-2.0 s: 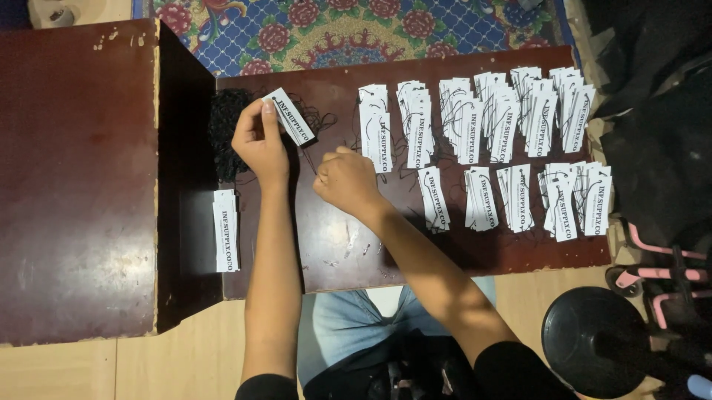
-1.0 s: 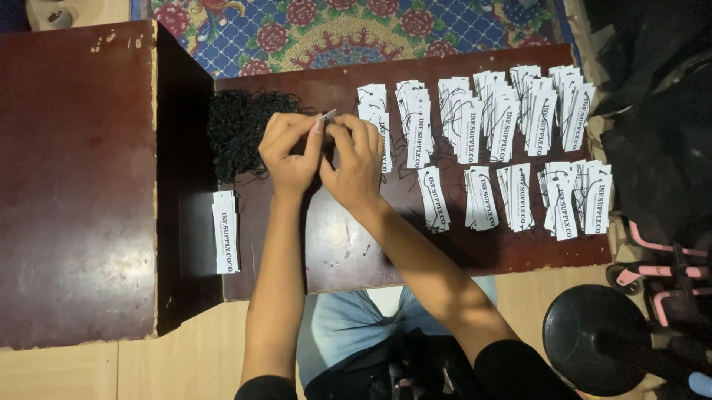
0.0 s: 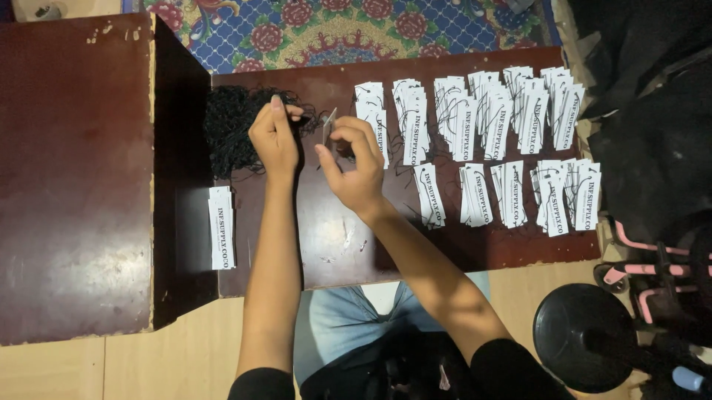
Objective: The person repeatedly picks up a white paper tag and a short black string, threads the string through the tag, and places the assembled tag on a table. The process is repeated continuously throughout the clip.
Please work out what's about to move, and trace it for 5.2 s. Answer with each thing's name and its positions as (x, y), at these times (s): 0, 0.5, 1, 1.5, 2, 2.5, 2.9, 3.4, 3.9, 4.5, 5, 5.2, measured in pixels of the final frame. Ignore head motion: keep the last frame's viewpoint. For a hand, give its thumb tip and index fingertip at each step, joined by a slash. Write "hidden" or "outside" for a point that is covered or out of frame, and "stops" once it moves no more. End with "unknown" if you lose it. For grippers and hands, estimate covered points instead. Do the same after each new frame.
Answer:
white paper tag: (329, 129) (432, 191) (433, 191) (428, 190) (430, 197) stops
short black string: (327, 127) (429, 181) (433, 179) hidden hidden hidden hidden hidden hidden hidden hidden hidden
short black string: hidden hidden hidden hidden hidden hidden (303, 135) (320, 130) (326, 124) (299, 138) (304, 128) (320, 128)
left hand: (276, 100)/(303, 113) (275, 96)/(303, 111) (279, 96)/(303, 110) (277, 95)/(301, 108) (276, 95)/(300, 108) (261, 99)/(290, 111) (256, 98)/(287, 113) (317, 114)/(311, 148) (324, 117)/(325, 137) (298, 107)/(300, 107) (293, 103)/(295, 108) (315, 114)/(317, 145)
right hand: (319, 145)/(332, 141) (419, 205)/(437, 198) (427, 193)/(438, 188) (417, 189)/(433, 183) (415, 183)/(439, 163) (324, 182)/(329, 161) (308, 161)/(302, 152) (322, 146)/(323, 145) (331, 138)/(329, 138) (304, 173)/(304, 180) (314, 161)/(313, 163) (333, 138)/(333, 138)

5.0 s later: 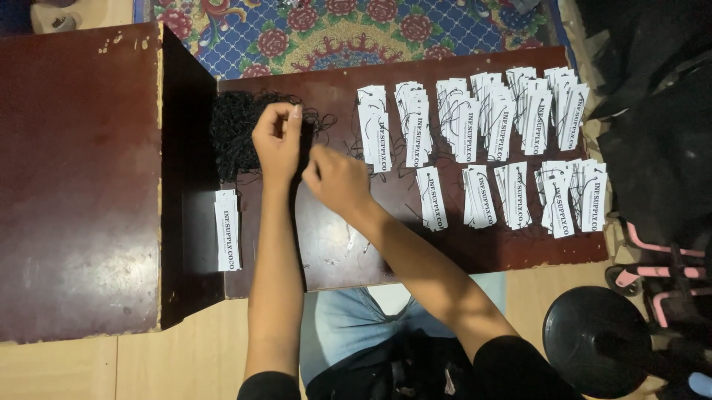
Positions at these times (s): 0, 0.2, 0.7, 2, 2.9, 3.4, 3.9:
short black string: (306, 131) (322, 131) (324, 131) (285, 159) (308, 130) (312, 121) (311, 122)
left hand: (295, 107)/(298, 112) (317, 117)/(318, 148) (322, 126)/(328, 141) (275, 105)/(281, 106) (297, 107)/(297, 106) (308, 108)/(308, 106) (309, 110)/(309, 108)
right hand: (316, 164)/(315, 165) (335, 141)/(334, 140) (327, 144)/(326, 142) (304, 205)/(307, 209) (317, 157)/(318, 158) (254, 189)/(255, 185) (236, 224)/(231, 201)

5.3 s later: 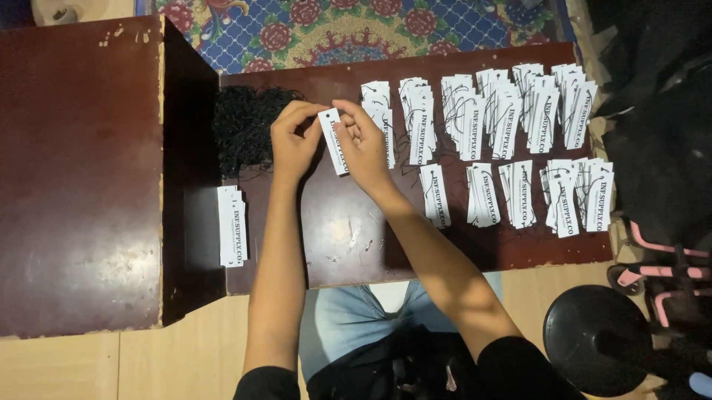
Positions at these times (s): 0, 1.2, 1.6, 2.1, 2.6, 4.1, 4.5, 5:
white paper tag: (336, 141) (340, 135) (343, 135) (324, 125) (289, 111) (333, 132) (333, 133) (439, 176)
short black string: (320, 119) (326, 122) (334, 119) (317, 125) (290, 140) (326, 131) (330, 128) hidden
left hand: (326, 115)/(329, 109) (330, 121)/(337, 112) (332, 125)/(338, 116) (305, 107)/(310, 102) (262, 98)/(265, 89) (314, 116)/(327, 107) (283, 105)/(309, 102) (290, 99)/(315, 102)
right hand: (339, 125)/(334, 103) (344, 125)/(341, 105) (342, 125)/(338, 120) (330, 145)/(334, 151) (313, 189)/(320, 191) (326, 141)/(334, 139) (324, 138)/(333, 137) (417, 184)/(432, 183)

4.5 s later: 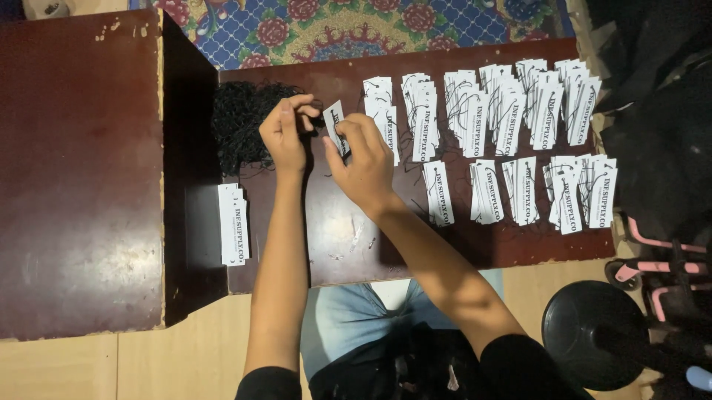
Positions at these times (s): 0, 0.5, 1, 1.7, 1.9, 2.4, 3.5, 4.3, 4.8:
white paper tag: (337, 130) (446, 174) (439, 187) (439, 188) (435, 188) (439, 193) stops
short black string: hidden hidden hidden hidden hidden hidden (321, 123) (307, 122) (326, 119)
left hand: (285, 102)/(312, 98) (292, 95)/(317, 98) (298, 95)/(319, 100) (297, 94)/(317, 99) (296, 95)/(316, 100) (297, 94)/(317, 100) (240, 102)/(266, 111) (291, 99)/(303, 123) (320, 111)/(326, 116)
right hand: (328, 135)/(337, 134) (424, 181)/(439, 181) (432, 195)/(447, 191) (429, 189)/(448, 186) (419, 181)/(433, 181) (465, 190)/(494, 176) (323, 153)/(320, 134) (318, 130)/(321, 132) (326, 126)/(327, 129)

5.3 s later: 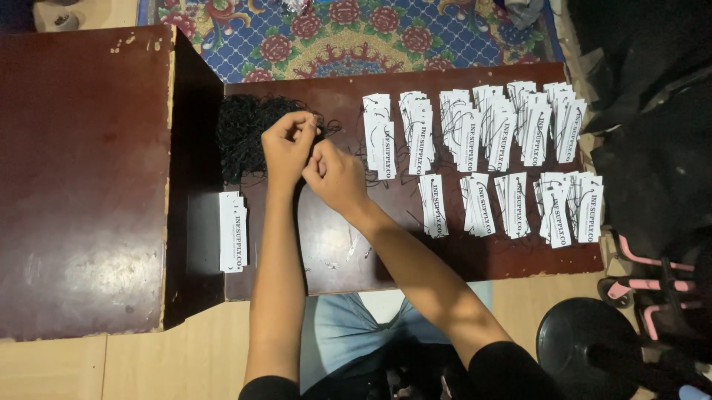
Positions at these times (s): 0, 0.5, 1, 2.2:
short black string: (314, 142) (299, 153) (301, 152) (306, 123)
left hand: (312, 121)/(316, 119) (302, 116)/(306, 112) stops
right hand: (313, 157)/(319, 164) (305, 197)/(313, 202) (309, 205)/(318, 208) (239, 233)/(239, 207)

